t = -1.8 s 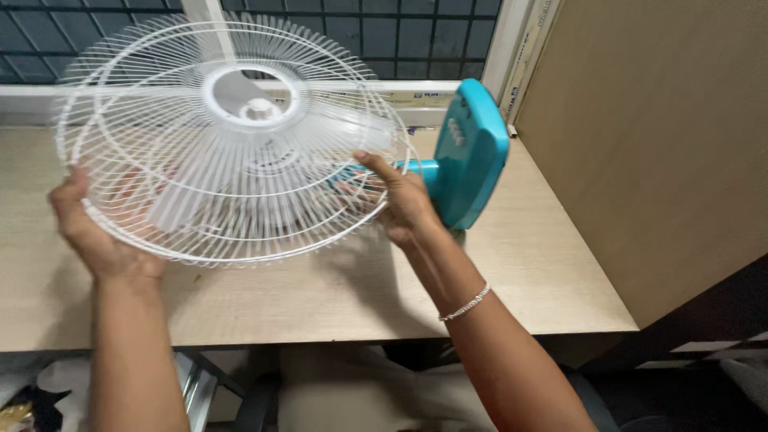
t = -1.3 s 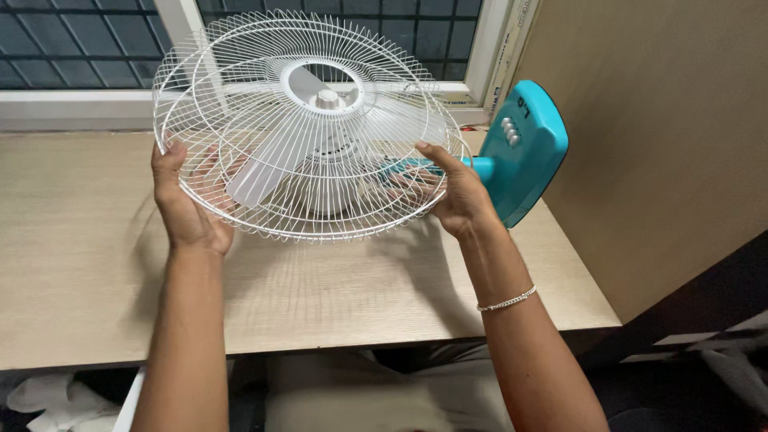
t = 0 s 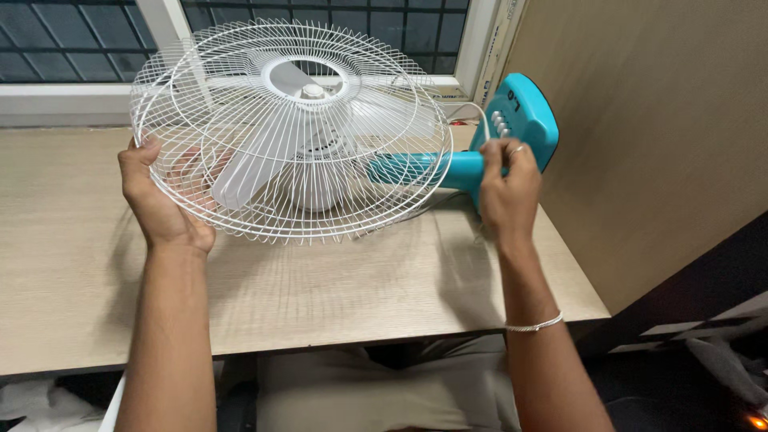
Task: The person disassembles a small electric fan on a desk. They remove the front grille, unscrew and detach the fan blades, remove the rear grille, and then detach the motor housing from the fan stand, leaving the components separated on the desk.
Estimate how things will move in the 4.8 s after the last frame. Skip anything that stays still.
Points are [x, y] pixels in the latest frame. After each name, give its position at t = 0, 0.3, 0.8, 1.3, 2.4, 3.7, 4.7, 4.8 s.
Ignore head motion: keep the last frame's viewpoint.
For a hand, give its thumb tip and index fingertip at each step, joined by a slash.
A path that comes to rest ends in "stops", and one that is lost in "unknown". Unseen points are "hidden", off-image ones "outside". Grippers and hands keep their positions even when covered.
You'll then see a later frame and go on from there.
white wire front grille: [302, 79] [303, 83] [303, 87] [298, 84] [291, 87] stops
white power cord with plug: [485, 130] [478, 115] [465, 117] [487, 80] [460, 131] [543, 240] [534, 205] [531, 223]
left hand: [148, 145]/[168, 114] [146, 151]/[148, 119] [139, 135]/[138, 125] [167, 137]/[153, 136] [163, 139]/[151, 139] [163, 149]/[149, 144] [170, 158]/[148, 150] [173, 163]/[150, 154]
right hand: [491, 143]/[486, 152] [468, 118]/[472, 125] [423, 125]/[439, 122] [473, 81]/[448, 99] [451, 147]/[444, 135] [544, 241]/[569, 211] [541, 208]/[550, 202] [534, 216]/[542, 207]

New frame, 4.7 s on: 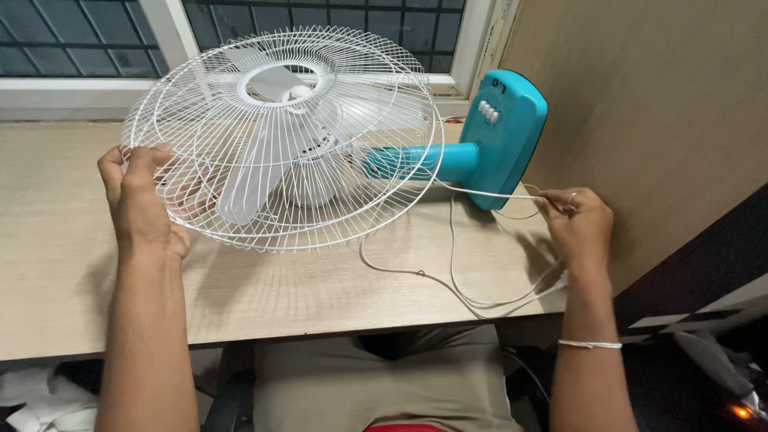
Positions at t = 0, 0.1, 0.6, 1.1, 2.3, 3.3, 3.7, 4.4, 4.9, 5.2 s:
teal table fan with white rear grille: [364, 162] [367, 160] [368, 163] [367, 158] [370, 137] [366, 138] [367, 149] [369, 153] stops
white wire front grille: [283, 83] [285, 82] [287, 101] [311, 102] [308, 122] [321, 116] stops
white power cord with plug: [528, 198] [525, 216] [560, 238] [560, 238] [518, 240] [536, 254] stops
yellow-handled screwdriver: hidden hidden hidden hidden hidden hidden [422, 195] [468, 176] [487, 179] [480, 209]
translucent three-blade fan rotor: [299, 104] [302, 103] [305, 117] [323, 119] [321, 117] [324, 117] [322, 125] stops
white blade locking cap: [300, 94] [304, 94] [308, 109] [327, 113] [324, 114] [324, 115] [322, 121] stops
left hand: [160, 150]/[138, 142] [163, 155]/[140, 146] [177, 191]/[147, 184] [211, 184]/[173, 167] [220, 202]/[186, 186] [229, 194]/[190, 170] [229, 197]/[192, 177] [232, 196]/[196, 177] [231, 196]/[189, 177] [232, 196]/[182, 177]
right hand: [535, 201]/[544, 194] [528, 208]/[536, 199] [501, 171]/[545, 149] [488, 163]/[508, 165] [496, 248]/[485, 243] [418, 204]/[418, 186] [433, 200]/[436, 191] [486, 174]/[485, 175] [506, 174]/[509, 169] [489, 176]/[501, 166]

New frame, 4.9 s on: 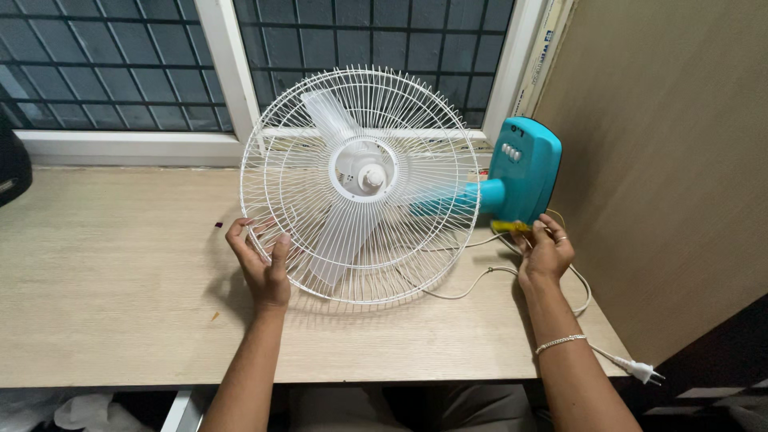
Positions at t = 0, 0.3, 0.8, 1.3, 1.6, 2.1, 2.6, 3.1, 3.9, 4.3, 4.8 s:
white wire front grille: [364, 168] [365, 168] [369, 164] [368, 166] [373, 171] [379, 176] [381, 186] [378, 174] [132, 131] [86, 194] [76, 269]
yellow-handled screwdriver: [518, 227] [512, 255] [501, 257] [489, 258] [490, 257] [491, 261] [491, 264] [486, 256] hidden hidden [297, 239]
left hand: [285, 237]/[250, 219] [285, 238]/[244, 219] [288, 236]/[251, 216] [290, 239]/[253, 218] [293, 246]/[255, 223] [260, 243]/[242, 222] [275, 245]/[256, 218] [263, 237]/[249, 222] outside/[47, 141] outside/[1, 213] outside
right hand: [537, 222]/[540, 218] [520, 224]/[532, 214] [497, 221]/[495, 221] [488, 224]/[481, 211] [490, 221]/[486, 209] [487, 223]/[484, 212] [482, 223]/[486, 211] [514, 207]/[492, 195] [374, 222]/[373, 201] [311, 238]/[301, 246] [249, 271]/[231, 278]

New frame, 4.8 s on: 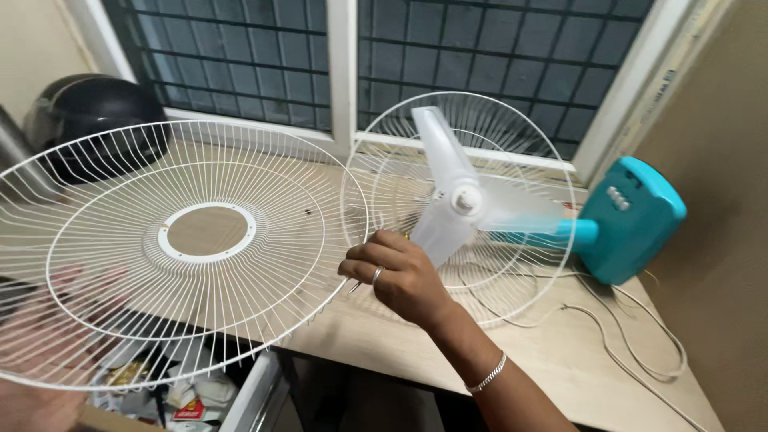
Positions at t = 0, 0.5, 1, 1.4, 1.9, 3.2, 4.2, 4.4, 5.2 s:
teal table fan with white rear grille: [494, 226] [494, 226] [494, 226] [494, 226] [494, 226] [503, 225] [497, 226] [499, 223] [502, 209]
white wire front grille: [208, 232] [193, 245] [218, 250] [228, 239] stops
white power cord with plug: [648, 360] [648, 360] [648, 360] [648, 360] [648, 360] [654, 353] [650, 317] [635, 312] [658, 249]
yellow-handled screwdriver: [406, 238] [324, 291] [313, 289] [311, 284] [323, 296] [706, 327] [750, 343] stops
translucent three-blade fan rotor: [464, 202] [464, 202] [464, 202] [464, 202] [464, 202] [464, 202] [464, 202] [464, 202] [471, 171]
white blade locking cap: [467, 199] [467, 199] [467, 199] [467, 199] [467, 199] [467, 199] [467, 199] [467, 199] [475, 165]
left hand: [64, 301]/[111, 255] [59, 356]/[71, 311] [117, 323]/[119, 305] [123, 295]/[138, 303] [118, 290]/[89, 306] [498, 331]/[509, 317] [497, 329]/[493, 323] [497, 328]/[494, 326] [508, 291]/[503, 292]
right hand: [357, 260]/[343, 263] [329, 239]/[324, 231] [317, 242]/[321, 242] [322, 245]/[329, 242] [329, 305]/[322, 279] [660, 339]/[670, 331] [660, 321]/[650, 299] [619, 331]/[632, 330] [668, 252]/[665, 247]

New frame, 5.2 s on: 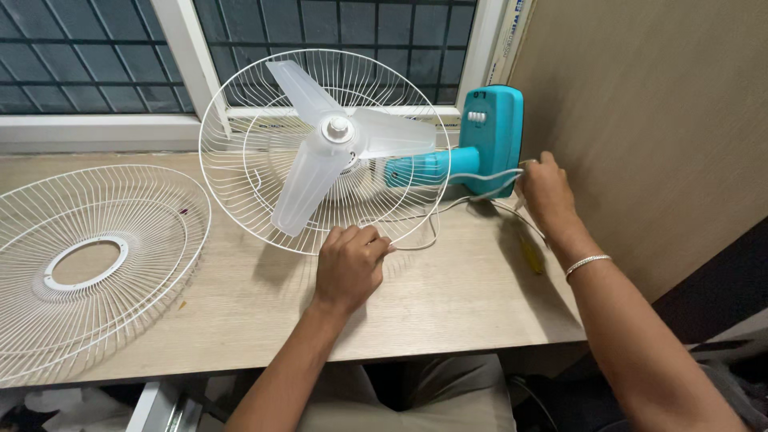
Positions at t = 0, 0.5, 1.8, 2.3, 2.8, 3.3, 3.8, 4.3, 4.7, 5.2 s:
teal table fan with white rear grille: [386, 168] [384, 167] [385, 168] [383, 167] [386, 167] [387, 171] [388, 173] [383, 178] [378, 182] [372, 185]
white power cord with plug: [516, 180] [514, 192] [525, 204] [523, 222] [519, 205] [518, 229] [506, 221] stops
translucent three-blade fan rotor: [337, 134] [334, 131] [335, 134] [333, 132] [335, 134] [338, 143] [337, 153] [334, 158] [333, 161] [333, 167]
white blade locking cap: [338, 127] [334, 124] [335, 128] [333, 126] [337, 128] [338, 138] [339, 149] [335, 156] [335, 156] [333, 163]
left hand: [390, 247]/[386, 249] [388, 244]/[382, 247] [386, 251]/[383, 252] [385, 250]/[382, 250] [386, 253]/[383, 253] [384, 264]/[385, 262] [388, 278]/[386, 276] [384, 262]/[372, 247] [327, 220]/[305, 201] [330, 241]/[318, 239]
right hand: [525, 181]/[523, 177] [523, 187]/[525, 178] [529, 150]/[540, 142] [456, 283]/[462, 271] [524, 195]/[526, 183] [510, 227]/[525, 231] [500, 209]/[512, 203] [396, 214]/[396, 202] [368, 264]/[385, 263] [377, 260]/[394, 268]

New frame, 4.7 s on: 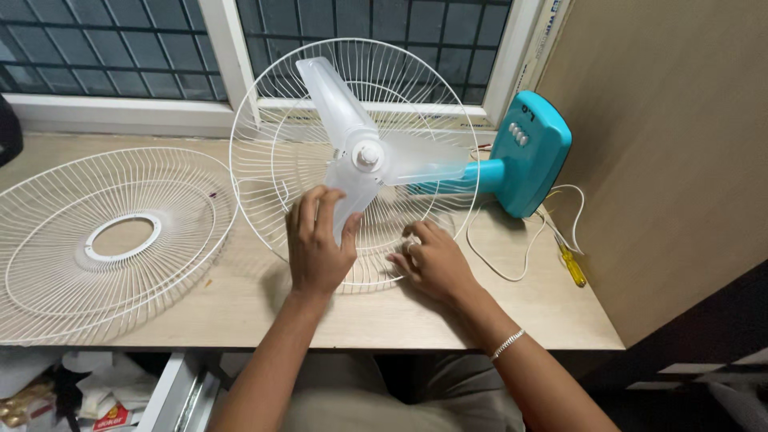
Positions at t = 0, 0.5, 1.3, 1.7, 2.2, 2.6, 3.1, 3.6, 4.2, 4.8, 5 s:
translucent three-blade fan rotor: [366, 157] [364, 163] [365, 170] stops
white blade locking cap: [368, 154] [365, 160] [366, 168] [363, 165] [360, 168] stops
left hand: [357, 214]/[337, 195] [358, 235]/[347, 233] [365, 251]/[347, 245] [359, 232]/[336, 224] [363, 216]/[349, 207] [359, 219]/[355, 226] stops
right hand: [392, 260]/[409, 260] [402, 256]/[418, 265] [399, 213]/[411, 232] [369, 200]/[383, 191] [374, 175]/[360, 147] [368, 179]/[341, 164] [374, 178]/[352, 164] [377, 185]/[348, 166] [360, 181]/[349, 163] [367, 181]/[353, 165] [367, 181]/[353, 165]

